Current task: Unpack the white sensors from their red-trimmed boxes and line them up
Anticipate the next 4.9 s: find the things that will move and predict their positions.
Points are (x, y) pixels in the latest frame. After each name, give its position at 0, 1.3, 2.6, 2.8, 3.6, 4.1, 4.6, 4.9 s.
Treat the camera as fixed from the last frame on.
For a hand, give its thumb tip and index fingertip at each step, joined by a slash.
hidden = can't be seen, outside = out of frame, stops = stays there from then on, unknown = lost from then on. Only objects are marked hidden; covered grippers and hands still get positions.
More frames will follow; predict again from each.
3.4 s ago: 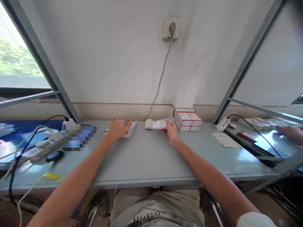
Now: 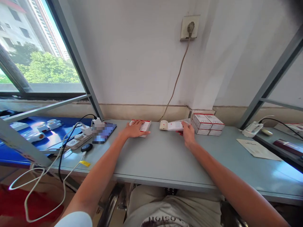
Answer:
white sensor: (176, 125) (175, 126) (166, 132) (165, 132) (164, 135) (165, 134) (164, 132) (162, 131)
clear plastic bag: (179, 125) (179, 125) (167, 129) (167, 131) (166, 133) (167, 133) (166, 131) (165, 130)
left hand: (150, 132)/(145, 121) (141, 118)/(140, 119) (166, 139)/(166, 126) (164, 139)/(167, 127) (162, 141)/(166, 129) (162, 141)/(165, 130) (162, 138)/(164, 126) (164, 138)/(163, 126)
right hand: (183, 122)/(182, 124) (182, 122)/(182, 124) (168, 127)/(168, 129) (170, 126)/(170, 129) (170, 128)/(174, 128) (170, 127)/(170, 131) (169, 129)/(170, 132) (170, 126)/(172, 130)

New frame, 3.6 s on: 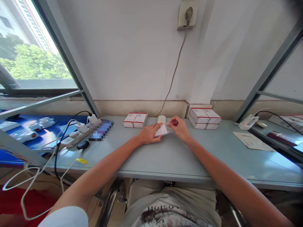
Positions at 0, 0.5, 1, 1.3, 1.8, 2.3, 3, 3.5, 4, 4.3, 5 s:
white sensor: (161, 130) (162, 130) (161, 127) (159, 126) (159, 123) (159, 124) (158, 124) (157, 124) (157, 123) (159, 122) (165, 121)
clear plastic bag: (163, 129) (164, 129) (163, 126) (162, 125) stops
left hand: (160, 136)/(164, 125) (160, 136)/(162, 125) (159, 133)/(161, 121) (162, 133)/(160, 121) (161, 129)/(161, 117) (161, 131)/(161, 117) (160, 130)/(160, 119) (160, 129)/(160, 118) (159, 128)/(160, 118) (160, 128)/(161, 116) (160, 129)/(160, 119)
right hand: (168, 123)/(171, 123) (167, 122)/(168, 126) (166, 125)/(167, 127) (167, 121)/(169, 125) (165, 122)/(168, 127) (165, 123)/(168, 130) (166, 123)/(164, 123) (164, 125)/(165, 127) (164, 125)/(164, 125) (166, 122)/(167, 124) (173, 116)/(174, 119)

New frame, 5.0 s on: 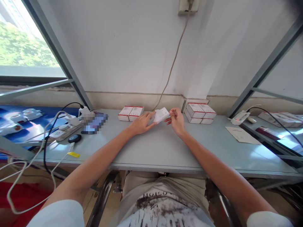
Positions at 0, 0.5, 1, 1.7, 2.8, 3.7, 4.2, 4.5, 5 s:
white sensor: (161, 115) (172, 113) (175, 116) (171, 118) (167, 115) stops
clear plastic bag: (157, 117) (158, 121) (159, 128) (149, 133) hidden hidden hidden hidden hidden
left hand: (156, 123)/(157, 113) (155, 127)/(157, 115) (163, 140)/(167, 126) (158, 126)/(153, 131) (157, 126)/(159, 120) (157, 127)/(158, 118) (157, 126)/(159, 120) (155, 124)/(153, 127) (155, 123)/(151, 128)
right hand: (170, 110)/(171, 113) (183, 110)/(183, 112) (186, 111)/(185, 112) (178, 112)/(179, 114) (169, 120)/(167, 113) (171, 116)/(168, 110) (191, 111)/(200, 102) (192, 114)/(197, 106) (191, 114)/(192, 105)

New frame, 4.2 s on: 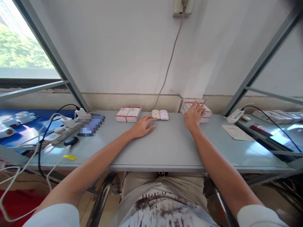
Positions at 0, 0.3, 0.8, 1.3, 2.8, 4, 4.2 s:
red-trimmed white box: (190, 108) (191, 107) (189, 108) (155, 112) (154, 120) stops
left hand: (155, 126)/(157, 121) (153, 124)/(151, 128) (153, 124)/(149, 128) (152, 114)/(154, 119) (154, 115)/(155, 115) (154, 116)/(154, 114) (154, 118)/(154, 114)
right hand: (188, 111)/(196, 101) (189, 114)/(193, 105) (188, 113)/(188, 105) (158, 119)/(159, 105) (166, 111)/(166, 113) (164, 115)/(160, 108) (164, 114)/(158, 109)

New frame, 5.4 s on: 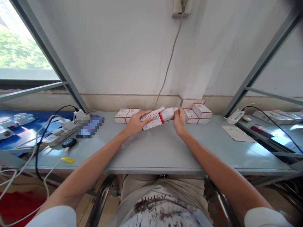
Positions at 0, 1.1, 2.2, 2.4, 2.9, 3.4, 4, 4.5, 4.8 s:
white sensor: (168, 113) (171, 113) (170, 112) (170, 113) (166, 114) (152, 119) stops
red-trimmed white box: (153, 119) (153, 114) (122, 108) stops
clear plastic bag: (171, 113) (174, 113) (173, 112) (173, 112) (170, 113) (155, 117) (153, 118) stops
left hand: (153, 118)/(152, 112) (149, 118)/(148, 109) (125, 108)/(115, 105) (125, 107)/(115, 105) (128, 105)/(123, 99) (153, 126)/(153, 113) (150, 124)/(151, 114) stops
right hand: (175, 108)/(174, 112) (176, 108)/(176, 112) (177, 108)/(176, 112) (177, 109)/(177, 112) (172, 110)/(172, 113) (157, 117)/(156, 118) (163, 114)/(163, 115) (158, 118)/(158, 118) (158, 119)/(160, 121)

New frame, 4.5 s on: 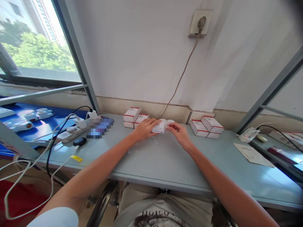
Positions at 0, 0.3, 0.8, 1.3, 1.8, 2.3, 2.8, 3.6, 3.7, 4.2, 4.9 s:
white sensor: (159, 127) (158, 127) (158, 128) (178, 121) (182, 125) (183, 125) (182, 129) (183, 132) (184, 132) (182, 130) (179, 125)
clear plastic bag: (162, 127) (162, 127) (161, 128) (161, 124) (151, 140) (150, 142) (150, 143) hidden hidden hidden hidden
left hand: (158, 131)/(161, 122) (158, 132)/(161, 123) (159, 132)/(161, 122) (157, 128)/(159, 117) (148, 142)/(149, 126) (152, 149)/(155, 137) (162, 134)/(160, 136) (160, 137)/(158, 139) stops
right hand: (168, 127)/(167, 126) (167, 128)/(169, 130) (166, 132)/(164, 134) (186, 117)/(186, 121) (192, 120)/(193, 124) (193, 123)/(193, 124) (189, 126)/(188, 125) unknown

